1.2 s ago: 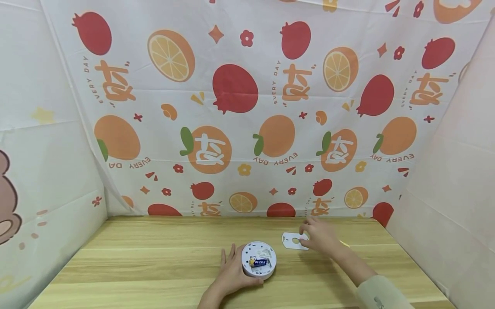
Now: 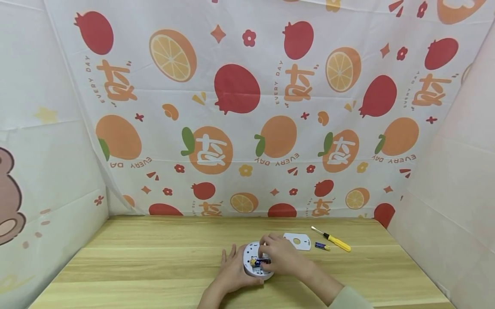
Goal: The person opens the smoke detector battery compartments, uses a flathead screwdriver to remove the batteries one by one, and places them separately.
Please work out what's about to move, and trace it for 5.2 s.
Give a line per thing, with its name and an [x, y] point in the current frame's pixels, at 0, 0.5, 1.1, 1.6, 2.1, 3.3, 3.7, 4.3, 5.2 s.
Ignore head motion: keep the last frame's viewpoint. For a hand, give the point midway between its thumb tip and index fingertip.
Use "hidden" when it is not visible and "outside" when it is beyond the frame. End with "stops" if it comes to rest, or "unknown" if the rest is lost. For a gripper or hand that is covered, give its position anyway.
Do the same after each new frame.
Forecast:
blue and gold battery: [260, 262] [260, 262] [261, 260] [268, 253] [282, 248] [321, 249] [324, 252] stops
right hand: [248, 264] [248, 265] [250, 264] [257, 257] [270, 250] [311, 251] [317, 254] [316, 254] [293, 242]

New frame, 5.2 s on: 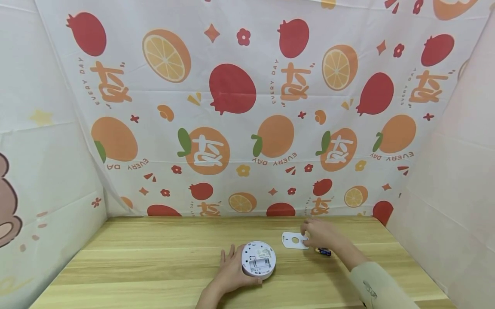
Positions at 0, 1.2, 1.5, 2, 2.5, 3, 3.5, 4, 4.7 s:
white battery cover plate: [295, 240] [293, 243] [292, 243] [267, 245] [257, 256] stops
right hand: [291, 241] [282, 248] [282, 248] [258, 248] [246, 259] [247, 249] [255, 255] stops

